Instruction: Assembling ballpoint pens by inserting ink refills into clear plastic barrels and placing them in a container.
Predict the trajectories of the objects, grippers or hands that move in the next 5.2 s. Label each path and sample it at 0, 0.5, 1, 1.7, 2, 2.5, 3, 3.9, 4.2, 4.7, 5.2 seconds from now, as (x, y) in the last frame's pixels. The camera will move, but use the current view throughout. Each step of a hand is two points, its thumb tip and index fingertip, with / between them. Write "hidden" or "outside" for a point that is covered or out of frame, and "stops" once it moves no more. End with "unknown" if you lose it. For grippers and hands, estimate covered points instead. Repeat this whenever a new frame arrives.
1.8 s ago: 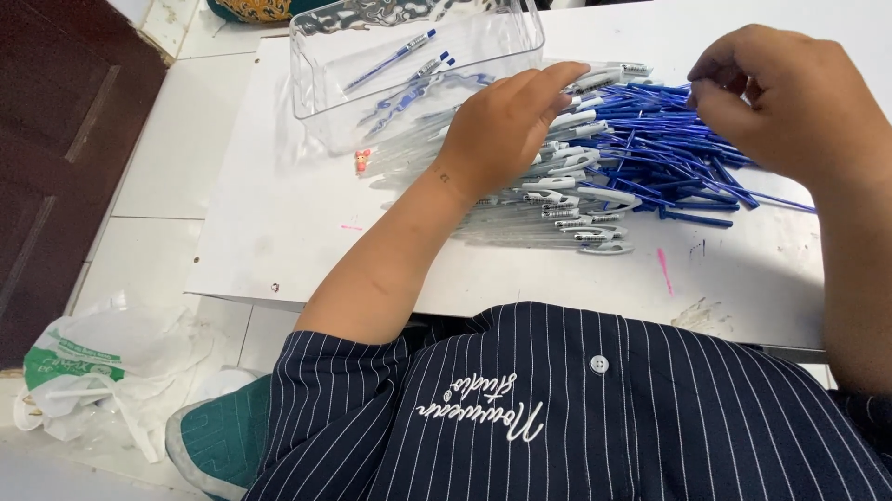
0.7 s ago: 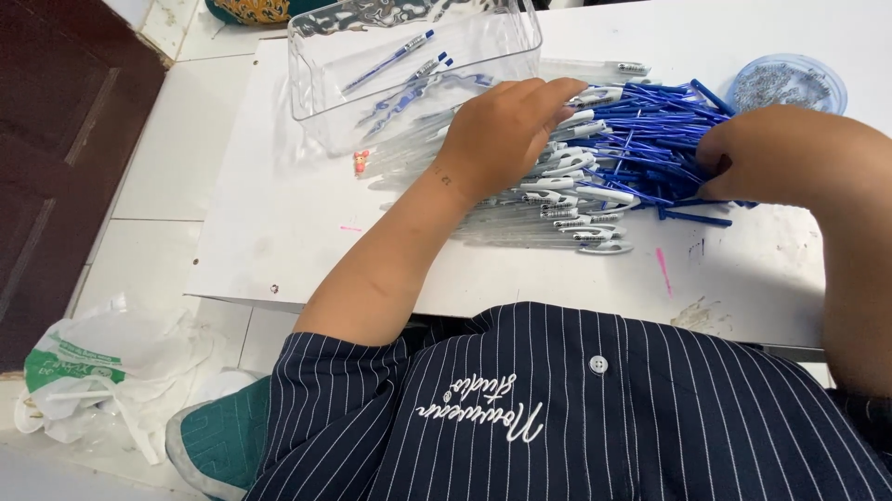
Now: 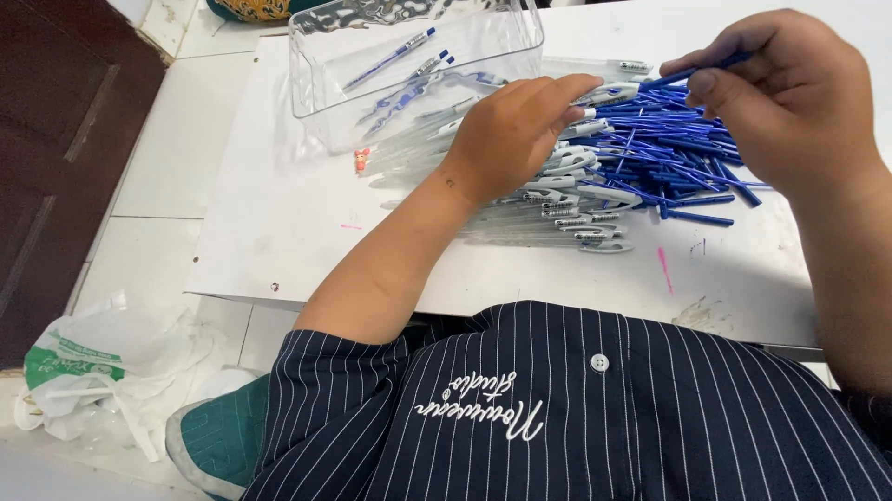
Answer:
clear pen barrel with white clip: (578, 100) (583, 99) (587, 103) (587, 104) (593, 113) (599, 120) (610, 131) (545, 53) (405, 34) (395, 56) (395, 56)
short blue pen plunger: (694, 71) (697, 76) (702, 80) (705, 76) (676, 97) (671, 107) hidden hidden hidden (438, 31) (438, 31)
left hand: (578, 112)/(596, 77) (584, 116)/(603, 76) (589, 121)/(610, 83) (589, 120)/(609, 82) (594, 129)/(611, 90) (598, 137)/(612, 100) (595, 144)/(612, 117) (524, 59)/(554, 39) (446, 31)/outside (546, 115)/(521, 120) (535, 121)/(525, 124)
right hand: (700, 75)/(718, 55) (714, 72)/(706, 61) (715, 70)/(709, 68) (745, 46)/(734, 58) (691, 80)/(677, 89) (697, 77)/(682, 130) (639, 133)/(642, 163) (693, 65)/(679, 82) (705, 49)/(708, 55) (760, 20)/(774, 30) (753, 108)/(764, 93)

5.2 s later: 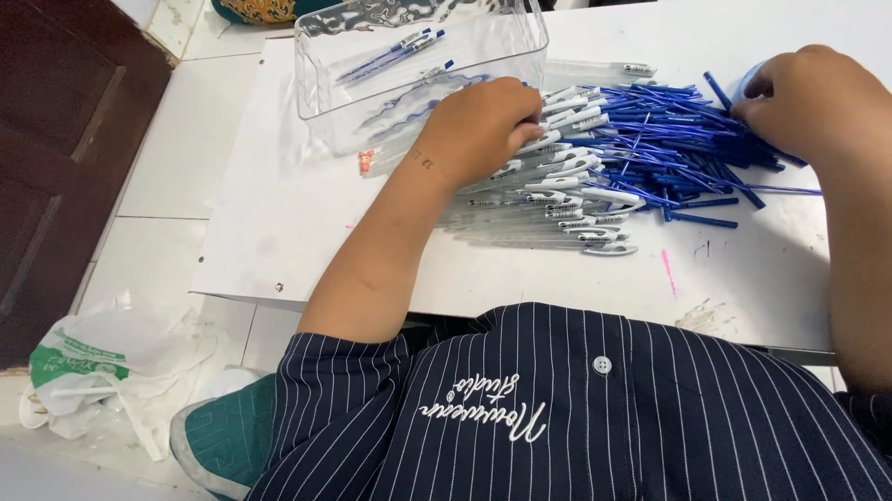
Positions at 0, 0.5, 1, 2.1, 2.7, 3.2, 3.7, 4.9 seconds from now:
clear pen barrel with white clip: hidden hidden (512, 127) (603, 133) (585, 101) (582, 95) (571, 86) (569, 83)
left hand: (537, 123)/(527, 126) (525, 143)/(500, 138) (514, 165)/(486, 140) (600, 140)/(626, 111) (586, 111)/(585, 92) (588, 106)/(585, 81) (575, 97)/(573, 76) (574, 96)/(574, 78)
right hand: (757, 109)/(768, 94) (771, 109)/(777, 92) (776, 98)/(777, 86) (646, 125)/(649, 113) (677, 104)/(692, 69) (704, 119)/(701, 118) (762, 22)/(748, 29) (727, 82)/(737, 76)

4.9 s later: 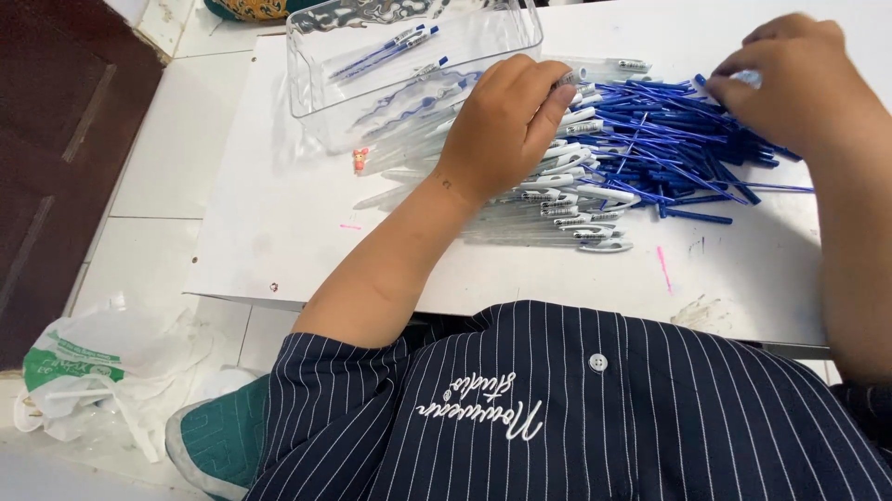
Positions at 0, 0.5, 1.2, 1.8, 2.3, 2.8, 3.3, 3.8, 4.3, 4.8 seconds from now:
clear pen barrel with white clip: (564, 79) (570, 92) (563, 106) (569, 126) (563, 126) (575, 108) (600, 129) (607, 116) (598, 111) (592, 91)
short blue pen plunger: (708, 86) (705, 73) (646, 94) (626, 119) (638, 107) (633, 106) hidden hidden hidden hidden
left hand: (569, 93)/(569, 74) (573, 102)/(575, 83) (584, 120)/(586, 87) (590, 134)/(600, 109) (588, 129)/(633, 112) (595, 126)/(611, 81) (598, 141)/(618, 117) (600, 130)/(621, 111) (597, 132)/(616, 100) (596, 109)/(621, 94)
right hand: (720, 80)/(730, 74) (725, 77)/(730, 81) (660, 95)/(665, 90) (647, 116)/(640, 111) (656, 101)/(647, 95) (659, 107)/(662, 87) (631, 120)/(635, 156) (636, 103)/(624, 171) (634, 112)/(624, 124) (649, 95)/(632, 152)

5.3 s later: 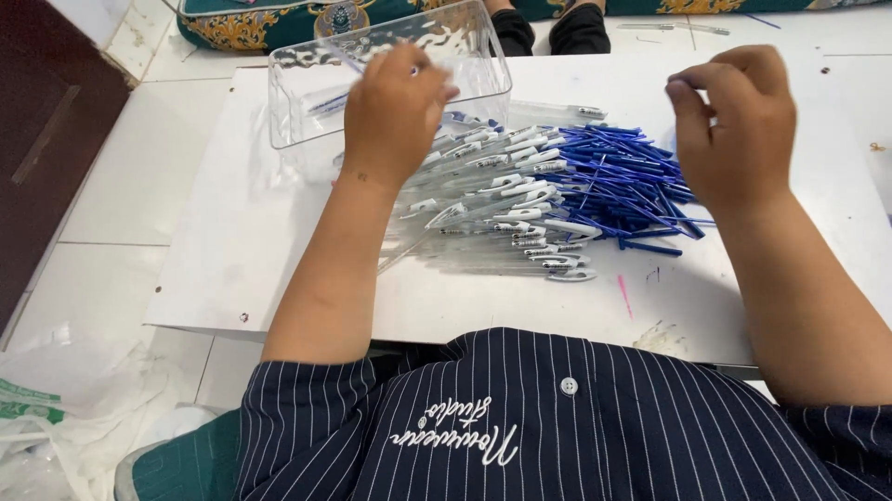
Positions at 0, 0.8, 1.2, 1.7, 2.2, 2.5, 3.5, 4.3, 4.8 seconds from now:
clear pen barrel with white clip: (365, 65) (407, 113) stops
clear pen barrel with white clip: hidden (497, 149) (532, 137) (572, 105) (564, 135) (578, 166) (579, 148) (540, 126) (534, 123)
small metal spring: hidden hidden hidden (668, 109) (623, 134) hidden hidden hidden hidden
left hand: (447, 86)/(445, 79) (465, 165)/(459, 166) (477, 129)/(474, 130) (496, 108)/(503, 123) (525, 139)/(528, 143) (576, 182)/(579, 157) (562, 165)/(585, 127) (531, 144)/(539, 116) (509, 152)/(538, 107)
right hand: (680, 77)/(682, 84) (724, 146)/(729, 136) (729, 127)/(723, 113) (683, 85)/(675, 95) (637, 121)/(630, 130) (592, 143)/(588, 157) (624, 129)/(612, 119) (615, 168)/(614, 160) (715, 69)/(706, 71)

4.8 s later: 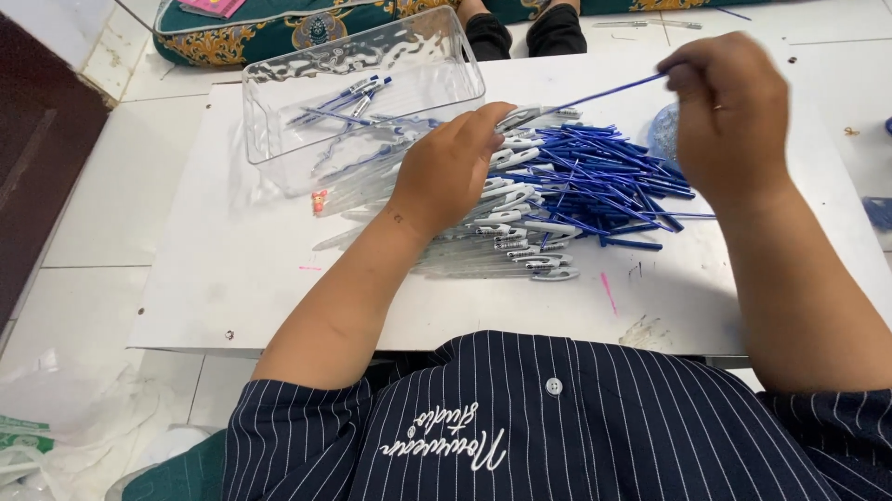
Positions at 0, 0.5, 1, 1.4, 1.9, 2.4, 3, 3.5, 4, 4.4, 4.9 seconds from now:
clear pen barrel with white clip: (505, 124) (506, 126) (519, 134) (492, 110) (503, 116) (521, 126) (535, 148) (555, 163) (397, 71) (355, 112) (355, 112)
thin blue ink refill: (606, 92) (612, 89) (581, 117) hidden hidden hidden hidden hidden hidden hidden hidden
short blue pen plunger: hidden hidden hidden hidden (617, 120) (581, 127) (577, 145) (515, 122) (454, 99) (404, 80) (404, 80)
left hand: (482, 154)/(508, 108) (483, 152)/(509, 109) (498, 160)/(527, 114) (489, 133)/(495, 91) (497, 136)/(505, 95) (504, 145)/(525, 106) (515, 162)/(537, 134) (524, 173)/(553, 153) (420, 93)/(418, 66) (449, 167)/(448, 165) (460, 160)/(461, 154)
right hand: (679, 63)/(670, 66) (694, 56)/(682, 65) (623, 99)/(611, 62) (637, 156)/(637, 149) (646, 139)/(649, 123) (614, 143)/(614, 124) (595, 141)/(594, 139) (587, 137)/(588, 188) (625, 91)/(625, 109) (704, 120)/(714, 113) (692, 124)/(701, 117)

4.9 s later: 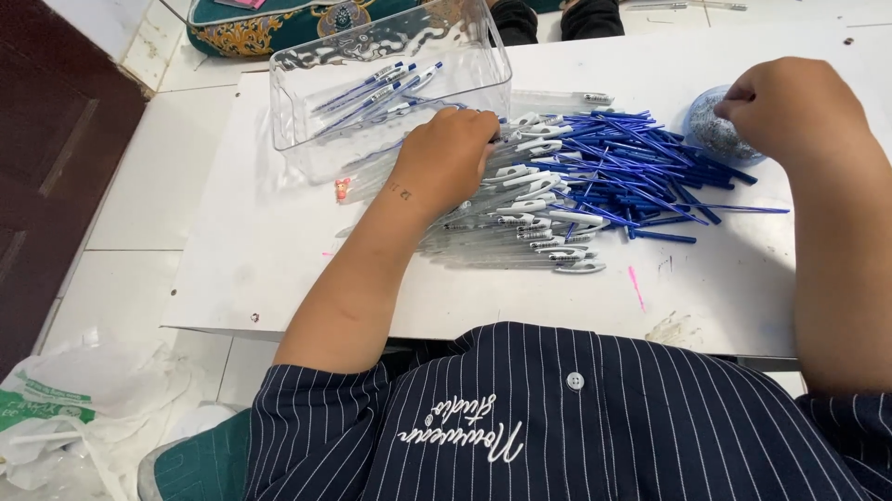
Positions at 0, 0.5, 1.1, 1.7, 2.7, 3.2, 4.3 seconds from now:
clear pen barrel with white clip: hidden hidden (523, 122) (549, 139) (546, 130) (540, 127) (555, 137)
left hand: (485, 147)/(486, 141) (488, 142)/(492, 133) (486, 146)/(510, 116) (537, 149)/(551, 125) (535, 142)/(549, 111) (527, 136)/(543, 113) (534, 152)/(554, 121)
right hand: (733, 109)/(743, 102) (748, 129)/(747, 114) (750, 131)/(743, 128) (616, 141)/(619, 129) (612, 163)/(619, 152) (642, 119)/(630, 120) (604, 130)/(604, 98)

